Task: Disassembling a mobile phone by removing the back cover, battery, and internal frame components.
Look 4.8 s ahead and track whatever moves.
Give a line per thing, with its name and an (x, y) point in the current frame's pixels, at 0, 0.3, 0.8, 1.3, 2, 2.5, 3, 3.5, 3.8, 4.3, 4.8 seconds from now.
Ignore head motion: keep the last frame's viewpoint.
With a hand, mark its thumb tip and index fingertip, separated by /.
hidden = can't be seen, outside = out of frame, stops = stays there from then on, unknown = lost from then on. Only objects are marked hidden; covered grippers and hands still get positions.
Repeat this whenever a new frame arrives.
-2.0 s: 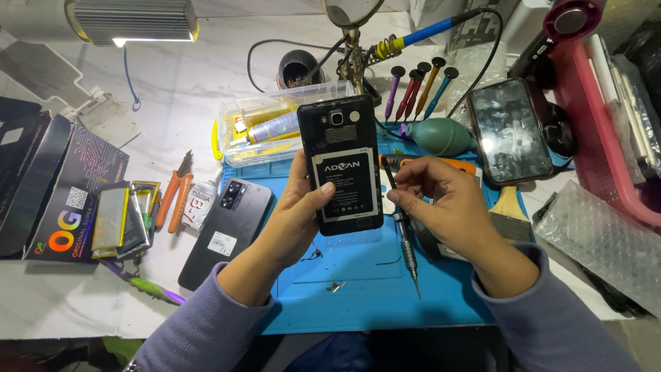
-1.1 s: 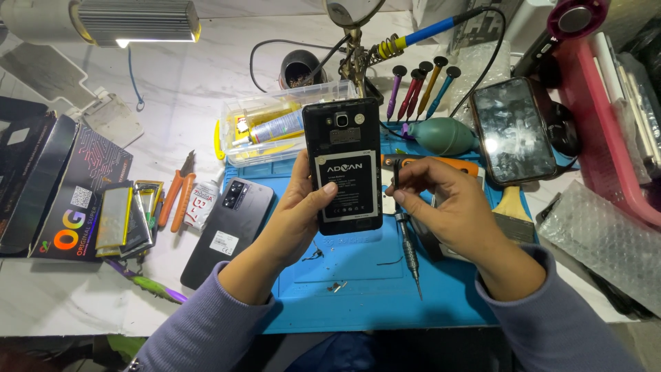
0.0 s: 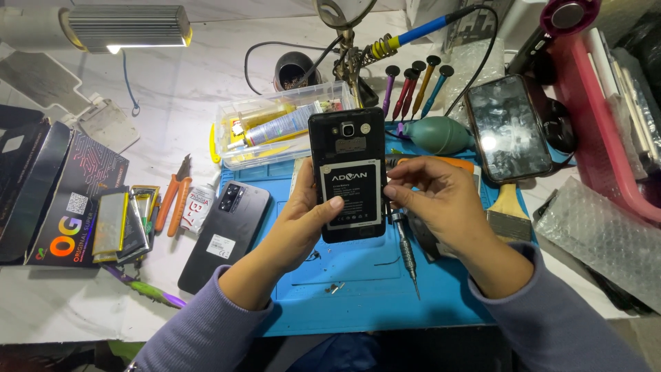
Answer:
black Advan phone with exposed battery: (349, 175) (350, 175) (351, 176) (351, 176) (349, 175) (348, 175) (345, 175) (348, 177) (346, 180) (364, 203) (334, 181)
left hand: (340, 198)/(340, 152) (343, 200)/(343, 154) (344, 203)/(344, 155) (343, 200)/(343, 154) (342, 200)/(339, 154) (343, 202)/(338, 152) (338, 197)/(334, 152) (344, 206)/(337, 153) (356, 207)/(338, 154) (370, 225)/(363, 183) (346, 194)/(334, 159)
right hand: (387, 189)/(391, 171) (385, 190)/(391, 172) (386, 189)/(390, 173) (388, 189)/(391, 172) (388, 193)/(391, 173) (383, 193)/(385, 177) (381, 193)/(383, 183) (373, 195)/(368, 184) (372, 201)/(375, 194) (387, 205)/(385, 234) (359, 229)/(384, 254)

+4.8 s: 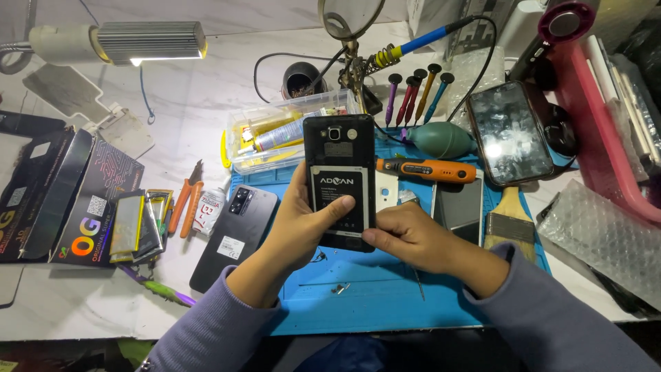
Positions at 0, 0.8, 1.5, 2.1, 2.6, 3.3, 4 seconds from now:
black Advan phone with exposed battery: (340, 182) (348, 174) (358, 175) (405, 212) (410, 218) (405, 208) (400, 220)
left hand: (351, 194)/(339, 162) (320, 179)/(335, 152) (321, 176)/(350, 169) (377, 225)/(378, 234) (380, 233)/(379, 241) (377, 238)/(377, 237) (383, 237)/(384, 219)
right hand: (364, 228)/(388, 252) (365, 226)/(394, 253) (362, 234)/(386, 253) (389, 210)/(441, 145) (393, 216)/(445, 177) (399, 221)/(422, 167) (395, 226)/(392, 213)

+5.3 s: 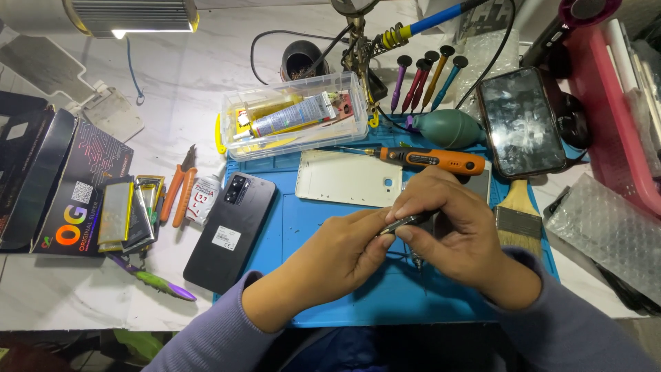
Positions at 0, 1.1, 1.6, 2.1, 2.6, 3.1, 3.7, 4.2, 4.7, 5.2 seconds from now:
black Advan phone with exposed battery: (407, 221) (407, 212) (357, 199) (353, 201) (366, 220) (357, 206) (342, 189) (348, 187) (360, 177) (365, 164)
left hand: (390, 239)/(409, 220) (386, 230)/(398, 207) (327, 168)/(351, 167) (317, 165)/(344, 153) (340, 179)/(367, 170) (323, 170)/(349, 159) (303, 162)/(323, 141) (311, 168)/(330, 139) (322, 181)/(342, 148) (327, 177)/(348, 142)
right hand: (399, 230)/(399, 216) (395, 214)/(398, 205) (386, 197)/(397, 161) (356, 229)/(366, 245) (395, 193)/(381, 227) (365, 218)/(372, 246) (351, 225)/(352, 241) (350, 229)/(343, 235) (354, 229)/(346, 230) (360, 222)/(352, 223)

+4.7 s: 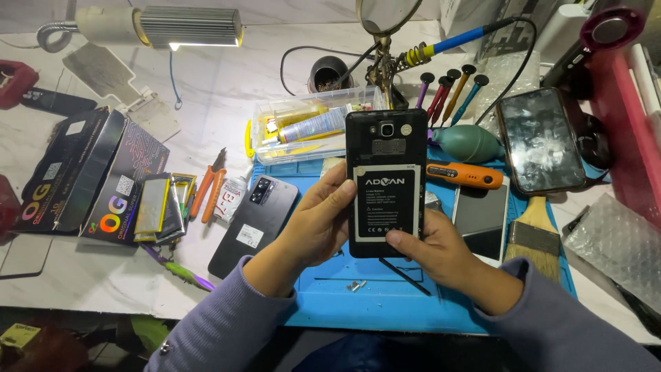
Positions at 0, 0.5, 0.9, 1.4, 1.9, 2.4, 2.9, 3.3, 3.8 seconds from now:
black Advan phone with exposed battery: (386, 184) (392, 172) (397, 170) (394, 172) (394, 169) (396, 168) (394, 168) (397, 168) (372, 192)
left hand: (350, 186)/(370, 156) (356, 182)/(376, 151) (362, 196)/(377, 150) (362, 190)/(379, 158) (368, 189)/(386, 162) (370, 190)/(386, 159) (368, 187)/(382, 159) (365, 188)/(377, 163) (375, 187)/(370, 179)
right hand: (379, 232)/(371, 233) (385, 225)/(377, 226) (386, 221)/(380, 222) (394, 213)/(384, 207) (398, 210)/(387, 209) (394, 210)/(385, 212) (391, 209)/(385, 215) (396, 210)/(384, 196) (370, 237)/(371, 240)

